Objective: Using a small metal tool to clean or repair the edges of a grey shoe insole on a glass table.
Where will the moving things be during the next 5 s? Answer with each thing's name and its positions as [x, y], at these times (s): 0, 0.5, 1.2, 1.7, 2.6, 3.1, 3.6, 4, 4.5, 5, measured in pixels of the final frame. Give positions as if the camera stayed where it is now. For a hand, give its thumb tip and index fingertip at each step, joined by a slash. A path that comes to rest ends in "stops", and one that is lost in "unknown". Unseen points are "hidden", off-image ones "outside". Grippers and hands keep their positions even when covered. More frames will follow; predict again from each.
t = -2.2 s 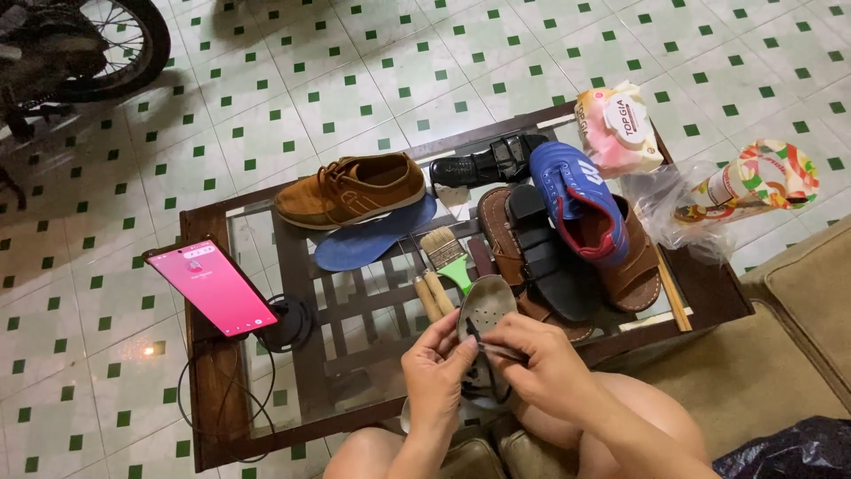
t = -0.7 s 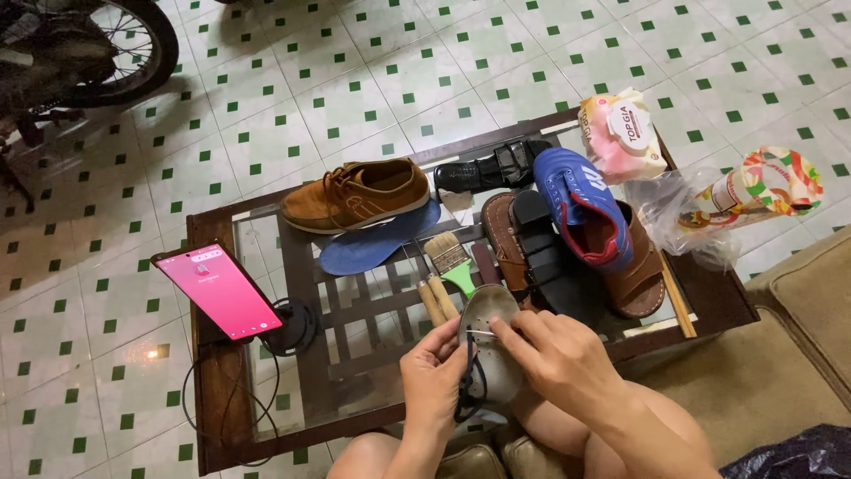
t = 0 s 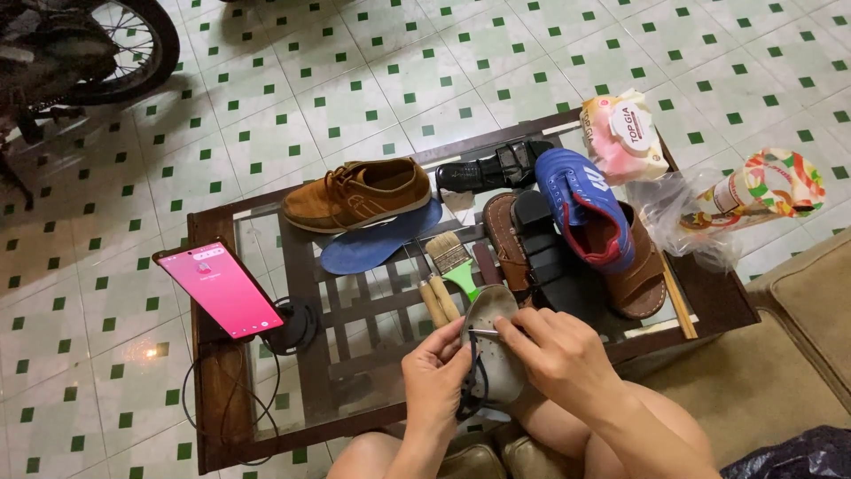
right hand: [522, 327]/[500, 323] [520, 333]/[499, 323] [521, 327]/[498, 320] [520, 334]/[498, 323] [528, 332]/[499, 323] [510, 334]/[496, 324] [506, 333]/[498, 322] [517, 329]/[498, 324] [518, 330]/[500, 320] [520, 335]/[500, 324]

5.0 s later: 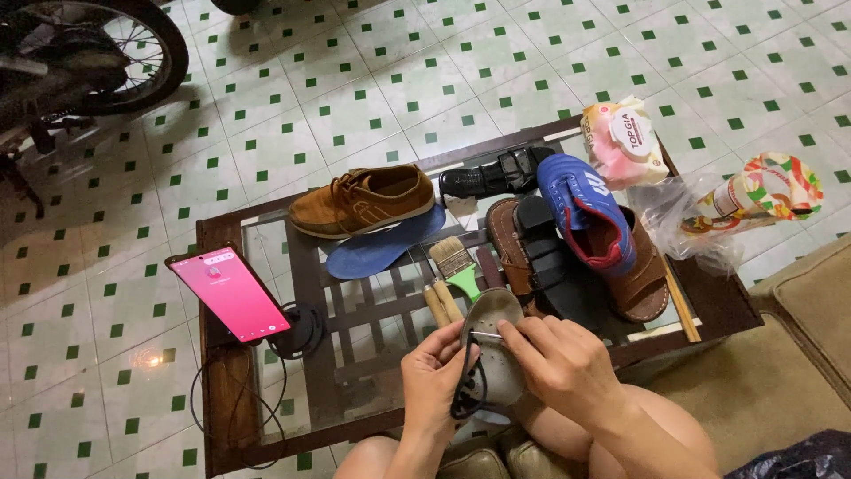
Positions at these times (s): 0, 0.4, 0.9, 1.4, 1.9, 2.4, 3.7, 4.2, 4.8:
small metal tool: [488, 335] [490, 333] [526, 315] [534, 271] [505, 316] [504, 314] [494, 339] stops
right hand: [522, 336]/[503, 325] [526, 333]/[507, 323] [540, 325]/[532, 304] [544, 284]/[524, 284] [514, 328]/[504, 304] [510, 328]/[502, 297] [528, 336]/[506, 322] [511, 345]/[504, 324] [510, 341]/[508, 329]

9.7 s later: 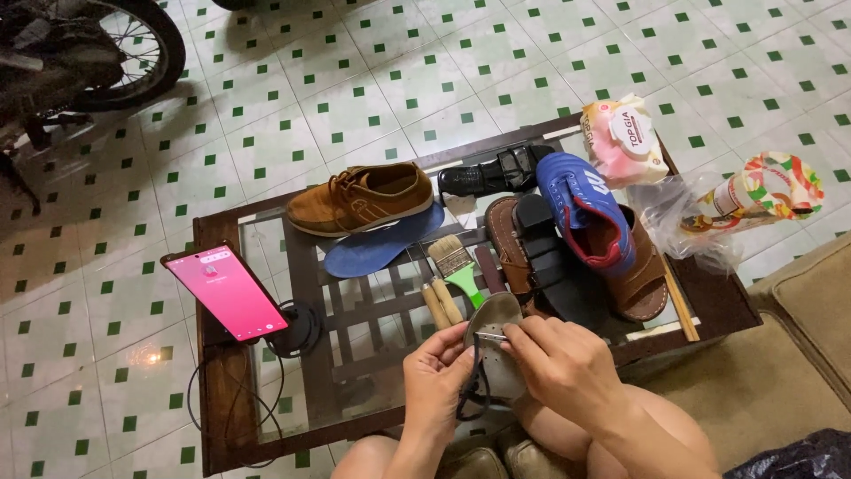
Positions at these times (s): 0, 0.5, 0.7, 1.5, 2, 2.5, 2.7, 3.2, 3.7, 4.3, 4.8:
grey insole with loose black trim: [497, 347] [498, 349] [497, 346] [497, 346] [498, 346] [496, 345] [497, 345] [499, 347] [474, 332] [410, 306] [484, 324]
small metal tool: [492, 337] [492, 336] [489, 336] [492, 336] [491, 336] [492, 335] [492, 335] [488, 337] [504, 323] [506, 309] [492, 323]
left hand: [476, 348]/[470, 323] [479, 348]/[476, 325] [477, 346]/[469, 321] [480, 346]/[473, 322] [481, 349]/[472, 323] [480, 346]/[471, 321] [481, 346]/[472, 321] [480, 348]/[471, 322] [451, 335]/[443, 314] [392, 326]/[375, 306] [460, 333]/[456, 310]
right hand: [505, 343]/[510, 333] [506, 335]/[512, 332] [503, 342]/[507, 327] [505, 344]/[507, 323] [515, 335]/[511, 328] [505, 341]/[507, 322] [506, 343]/[507, 324] [513, 336]/[504, 327] [513, 331]/[507, 313] [519, 316]/[514, 301] [507, 329]/[505, 314]

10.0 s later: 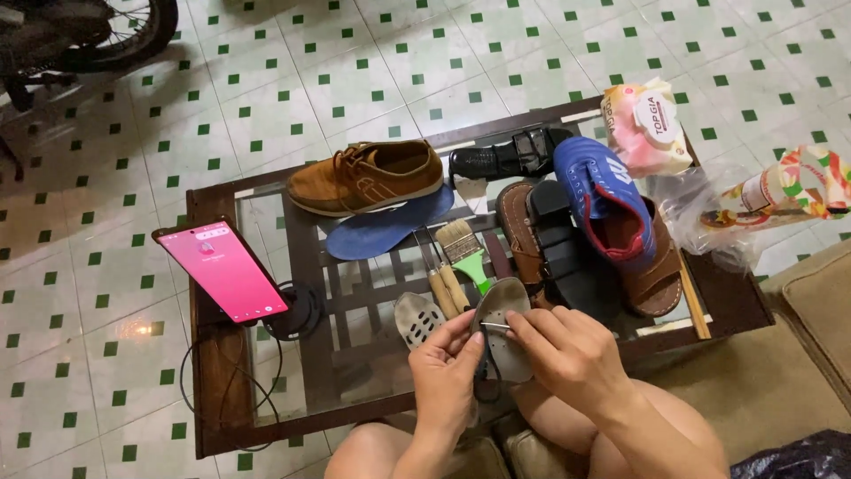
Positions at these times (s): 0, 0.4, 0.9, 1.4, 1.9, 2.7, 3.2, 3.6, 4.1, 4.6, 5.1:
grey insole with loose black trim: [507, 330] [509, 331] [426, 313] [386, 315] [475, 324] [479, 354] [479, 346] [486, 316] [479, 315] [479, 319] [486, 321]
small metal tool: [496, 326] [498, 326] [524, 302] [530, 294] [491, 327] [497, 345] [529, 322] [534, 311] [517, 308] stops
left hand: [482, 335]/[478, 312] [484, 335]/[479, 312] [396, 316]/[383, 300] [349, 326]/[337, 314] [448, 320]/[440, 298] [470, 330]/[458, 324] [464, 324]/[462, 319] [456, 318]/[453, 297] [452, 321]/[449, 303] [452, 325]/[449, 306] [460, 328]/[454, 306]
right hand: [515, 329]/[510, 318] [516, 330]/[512, 317] [541, 312]/[536, 294] [550, 303]/[541, 286] [537, 332]/[506, 316] [513, 357]/[493, 347] [535, 331]/[520, 313] [544, 326]/[530, 303] [528, 323]/[516, 302] stops

